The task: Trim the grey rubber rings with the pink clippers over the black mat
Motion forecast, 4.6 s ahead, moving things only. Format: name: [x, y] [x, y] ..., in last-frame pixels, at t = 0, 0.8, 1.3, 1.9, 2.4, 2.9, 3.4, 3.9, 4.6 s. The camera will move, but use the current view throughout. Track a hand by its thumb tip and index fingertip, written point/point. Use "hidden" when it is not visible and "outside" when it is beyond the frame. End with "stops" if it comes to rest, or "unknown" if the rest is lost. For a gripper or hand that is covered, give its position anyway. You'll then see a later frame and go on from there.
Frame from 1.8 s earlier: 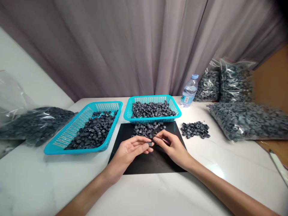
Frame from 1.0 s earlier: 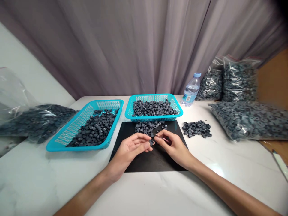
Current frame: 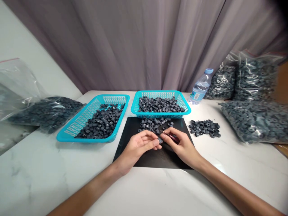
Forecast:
pink clippers: [171, 137] [170, 137] [170, 137] [168, 138] [166, 139] [167, 138] [166, 137] stops

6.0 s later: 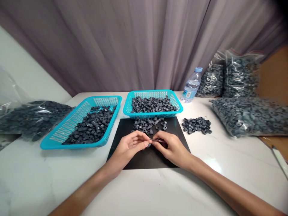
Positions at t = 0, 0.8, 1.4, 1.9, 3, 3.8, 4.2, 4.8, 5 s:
pink clippers: [158, 140] [158, 141] [158, 141] [164, 132] [161, 134] [160, 137] [161, 137] stops
left hand: [151, 142]/[150, 141] [150, 143]/[150, 142] [149, 142]/[149, 142] [149, 140]/[149, 140] [112, 121]/[113, 118] [148, 144]/[148, 135] [151, 147]/[153, 143] stops
right hand: [153, 142]/[154, 145] [153, 142]/[154, 145] [153, 142]/[154, 144] [157, 132]/[158, 139] [156, 134]/[159, 141] [154, 139]/[153, 140] [153, 141]/[154, 140] [153, 142]/[154, 138] [153, 139]/[155, 138]

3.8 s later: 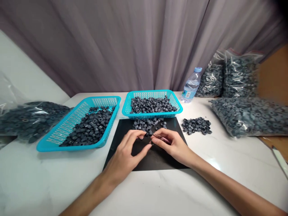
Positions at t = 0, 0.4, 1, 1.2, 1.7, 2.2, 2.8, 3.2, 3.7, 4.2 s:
pink clippers: [160, 138] [161, 138] [162, 137] [162, 136] [162, 136] [162, 133] [163, 134] stops
grey rubber ring: [151, 142] [151, 144] [152, 145] [152, 145] [150, 145] [149, 142] [149, 141] [149, 140] [149, 141] [116, 122]
left hand: [148, 145]/[147, 136] [150, 148]/[152, 144] [150, 148]/[154, 145] [149, 148]/[153, 145] [149, 149]/[151, 144] [148, 145]/[151, 142] [150, 143]/[150, 140] [148, 142]/[151, 139] [147, 142]/[152, 139] [116, 125]/[119, 120]
right hand: [153, 140]/[153, 141] [153, 142]/[154, 141] [153, 143]/[154, 139] [153, 141]/[155, 139] [153, 143]/[154, 138] [157, 133]/[155, 137] [157, 133]/[157, 138] [163, 134]/[160, 132] [163, 135]/[161, 134] [162, 136]/[159, 136]

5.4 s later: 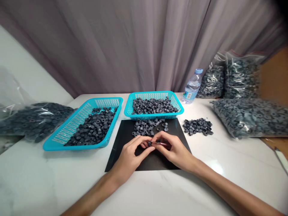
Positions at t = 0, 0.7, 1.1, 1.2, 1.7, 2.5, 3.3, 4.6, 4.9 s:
left hand: [153, 147]/[153, 142] [150, 144]/[149, 143] [149, 144]/[147, 143] [149, 144]/[148, 142] [150, 148]/[151, 145] [152, 150]/[155, 144] [151, 148]/[153, 144] [151, 145]/[154, 141] [153, 148]/[155, 141]

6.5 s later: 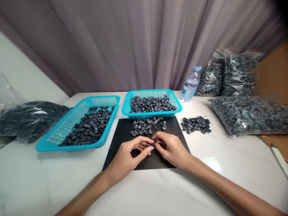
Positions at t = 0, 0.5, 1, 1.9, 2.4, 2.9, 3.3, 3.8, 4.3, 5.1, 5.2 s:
pink clippers: [158, 142] [158, 143] [158, 142] [158, 143] [158, 144] [158, 143] [157, 143] [157, 143] [157, 143] [152, 146] [153, 146]
left hand: [152, 148]/[154, 145] [153, 150]/[155, 147] [152, 151]/[154, 148] [153, 152]/[155, 148] [153, 153]/[156, 150] [152, 153]/[155, 149] [153, 152]/[153, 148] [150, 146]/[149, 149] [152, 149]/[152, 144] [109, 120]/[93, 106] [110, 120]/[97, 106]
right hand: [156, 143]/[154, 145] [156, 144]/[154, 145] [156, 144]/[154, 145] [156, 144]/[153, 145] [156, 145]/[153, 146] [157, 144]/[153, 146] [156, 144]/[154, 146] [156, 144]/[153, 145] [156, 144]/[154, 146] [150, 148]/[152, 148] [151, 147]/[152, 148]

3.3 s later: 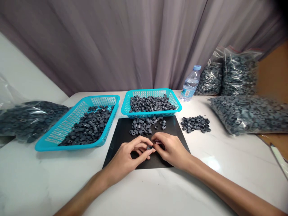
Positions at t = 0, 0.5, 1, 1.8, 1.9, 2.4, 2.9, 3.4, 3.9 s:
pink clippers: [157, 142] [157, 142] [157, 142] [152, 145] [153, 145] [157, 142] [159, 140] stops
grey rubber ring: [140, 136] [140, 136] [140, 136] [140, 136] [140, 136] [147, 145] [148, 143] stops
left hand: [153, 151]/[152, 147] [149, 146]/[149, 149] [151, 149]/[152, 143] [108, 119]/[93, 106] [110, 120]/[96, 106] [149, 148]/[150, 141] [148, 148]/[150, 142] [148, 147]/[149, 141] [146, 144]/[148, 140]
right hand: [156, 143]/[153, 145] [155, 143]/[153, 144] [156, 143]/[154, 145] [149, 147]/[152, 147] [151, 146]/[152, 147] [149, 143]/[149, 143] [151, 139]/[154, 138] [152, 138]/[154, 140] [152, 141]/[153, 140]

